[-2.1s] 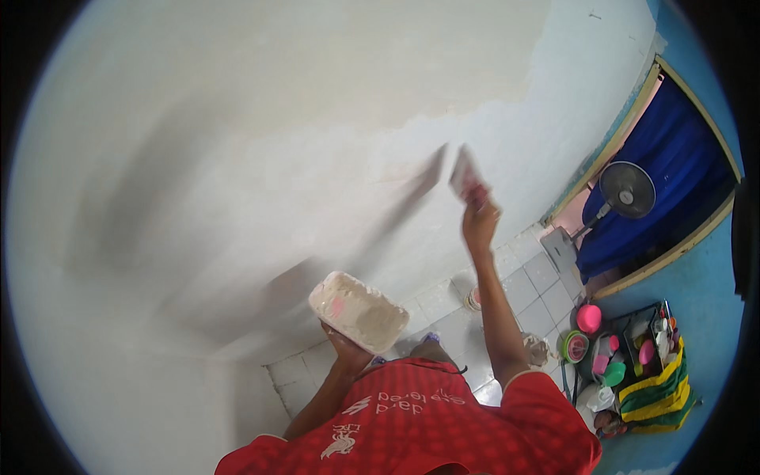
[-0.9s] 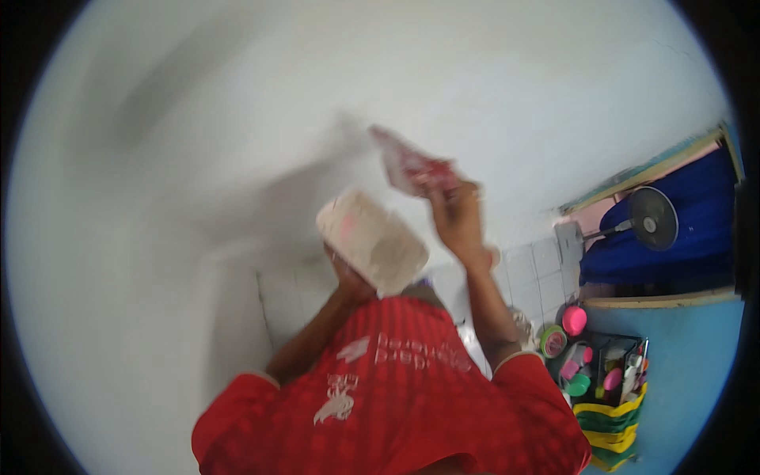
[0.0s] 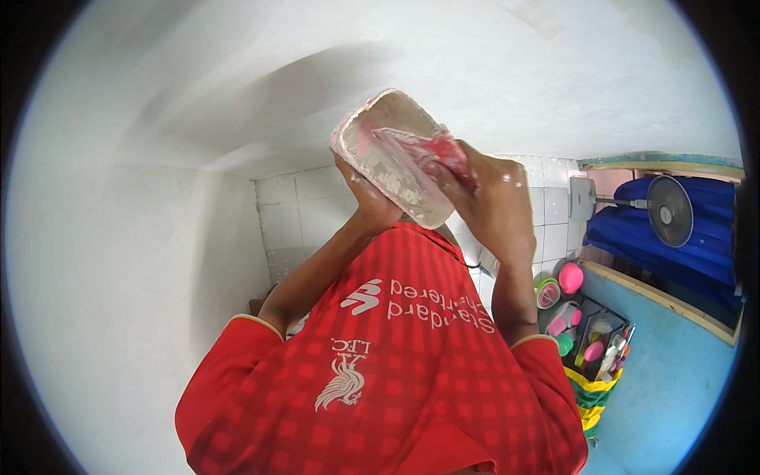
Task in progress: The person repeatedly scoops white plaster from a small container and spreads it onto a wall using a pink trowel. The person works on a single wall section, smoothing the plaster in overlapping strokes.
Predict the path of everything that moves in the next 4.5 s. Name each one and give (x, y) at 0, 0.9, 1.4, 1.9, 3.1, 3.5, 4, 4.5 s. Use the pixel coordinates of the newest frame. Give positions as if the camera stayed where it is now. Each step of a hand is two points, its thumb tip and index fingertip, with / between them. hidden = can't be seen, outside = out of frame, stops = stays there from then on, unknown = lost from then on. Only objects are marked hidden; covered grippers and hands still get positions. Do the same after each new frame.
pink plaster trowel: (427, 154) (279, 126) (227, 130) (236, 149) (267, 155) (292, 116) (234, 140) (240, 150)
rectangular plaster container: (395, 158) (287, 115) (272, 108) (304, 114) (331, 124) (301, 124) (293, 126) (289, 126)
left hand: (344, 147)/(392, 127) (246, 151)/(288, 86) (269, 140)/(267, 84) (240, 115)/(281, 74) (261, 114)/(299, 88) (236, 114)/(290, 76) (284, 145)/(264, 89) (262, 129)/(260, 80)
right hand: (427, 180)/(434, 149) (282, 145)/(308, 112) (227, 149)/(247, 112) (249, 177)/(271, 135) (279, 181)/(302, 147) (273, 159)/(305, 116) (233, 162)/(259, 113) (244, 170)/(269, 132)

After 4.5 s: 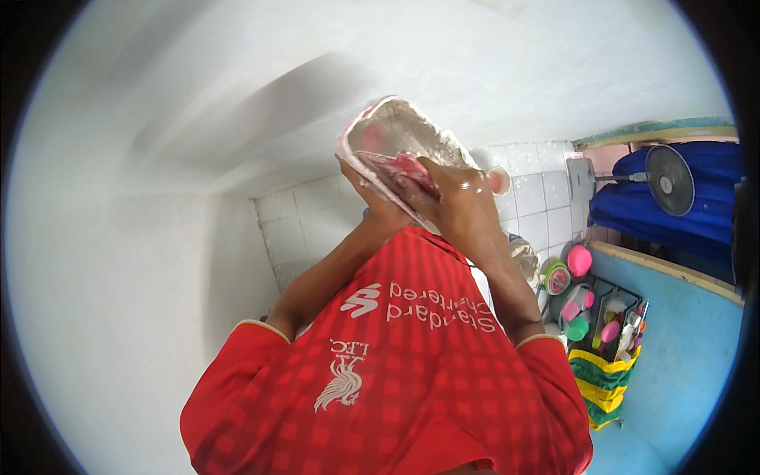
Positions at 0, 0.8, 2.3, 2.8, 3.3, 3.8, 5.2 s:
pink plaster trowel: (400, 175) (386, 180) (433, 157) (485, 147) (544, 116) (564, 16) outside
rectangular plaster container: (404, 160) (398, 161) (403, 167) (410, 168) (396, 168) (380, 161) (379, 165)
left hand: (392, 162)/(374, 129) (381, 172)/(379, 136) (340, 157)/(376, 124) (359, 155)/(378, 123) (348, 159)/(376, 133) (328, 158)/(362, 130) (325, 171)/(359, 134)
right hand: (406, 185)/(416, 167) (403, 187)/(415, 165) (430, 178)/(443, 160) (502, 153)/(491, 150) (550, 138)/(549, 130) (558, 34)/(563, 15) outside

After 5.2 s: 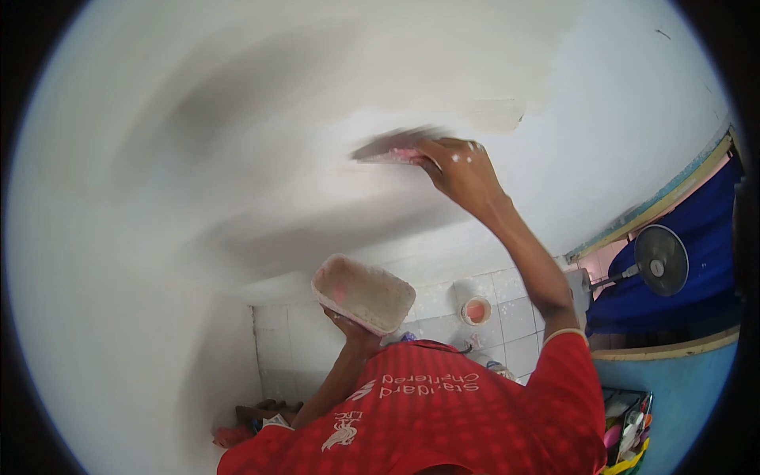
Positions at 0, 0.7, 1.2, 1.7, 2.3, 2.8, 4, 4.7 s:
pink plaster trowel: (394, 157) (493, 191) (494, 214) (522, 131) (452, 221) (506, 203) (407, 203) (530, 191)
rectangular plaster container: (363, 294) (362, 296) (356, 300) (340, 287) (357, 298) stops
left hand: (323, 295)/(350, 270) (323, 294)/(350, 272) (319, 293)/(345, 275) (302, 281)/(334, 260) (331, 297)/(349, 273) (323, 291)/(354, 276) stops
right hand: (424, 163)/(420, 153) (501, 200)/(503, 180) (504, 226)/(498, 221) (514, 152)/(522, 132) (463, 233)/(456, 223) (505, 212)/(512, 195) (408, 219)/(413, 200) (525, 201)/(537, 186)

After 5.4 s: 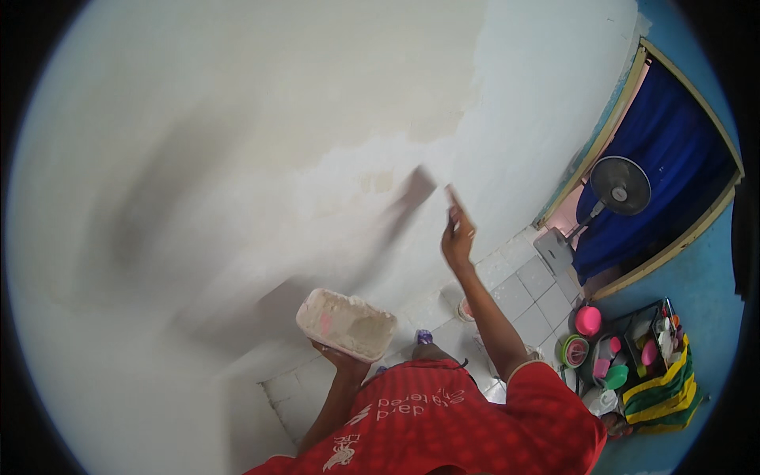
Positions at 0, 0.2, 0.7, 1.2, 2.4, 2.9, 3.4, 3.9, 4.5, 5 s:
pink plaster trowel: (450, 199) (513, 127) (383, 211) (366, 202) (379, 223) (391, 155) (465, 157) (323, 237) (407, 148) (424, 165)
right hand: (450, 209)/(447, 191) (507, 138)/(512, 121) (396, 229)/(383, 207) (375, 221)/(370, 201) (388, 229)/(380, 228) (402, 176)/(381, 159) (463, 173)/(464, 154) (339, 252)/(328, 235) (419, 170)/(398, 149) (441, 184)/(419, 156)

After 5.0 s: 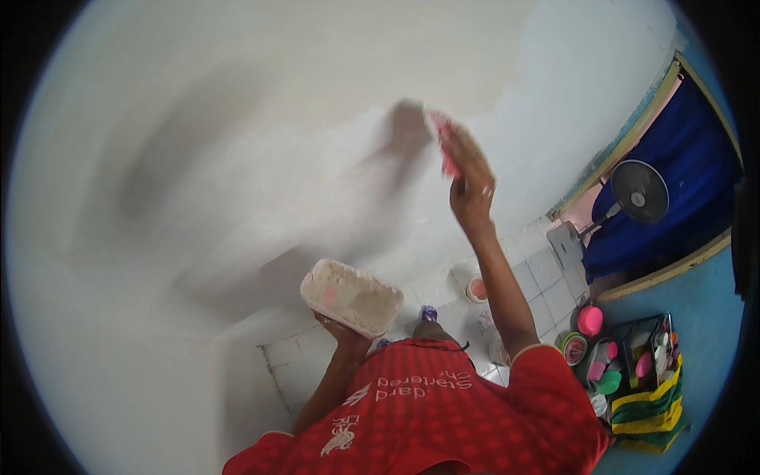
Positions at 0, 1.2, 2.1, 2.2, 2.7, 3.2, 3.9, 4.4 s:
pink plaster trowel: (446, 142) (509, 110) (365, 232) (379, 218) (435, 130) (413, 179) (384, 136) (413, 228)
right hand: (463, 163)/(443, 133) (501, 117)/(506, 94) (371, 241)/(362, 226) (385, 229)/(384, 220) (439, 142)/(435, 117) (430, 198)/(412, 173) (410, 170)/(385, 132) (424, 230)/(419, 219)

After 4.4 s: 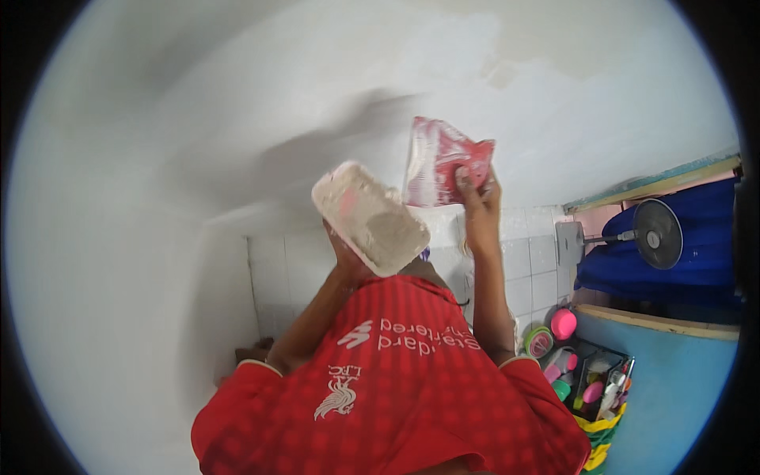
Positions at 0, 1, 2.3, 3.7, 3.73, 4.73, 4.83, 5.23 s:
pink plaster trowel: (446, 163) (461, 207) (492, 141) (499, 180) (501, 179) (499, 185) (496, 188) (497, 195)
rectangular plaster container: (370, 218) (417, 226) (450, 223) (448, 231) (449, 230) (452, 231) (448, 230) (447, 238)
left hand: (326, 215)/(362, 188) (381, 199)/(419, 193) (407, 216)/(427, 180) (395, 207)/(430, 195) (395, 206)/(429, 194) (401, 208)/(435, 193) (401, 208)/(436, 190) (398, 214)/(431, 200)
right hand: (458, 168)/(454, 156) (470, 195)/(457, 184) (504, 152)/(507, 139) (512, 189)/(510, 181) (512, 188)/(510, 180) (512, 193)/(509, 187) (508, 196)/(507, 189) (509, 202)/(505, 193)

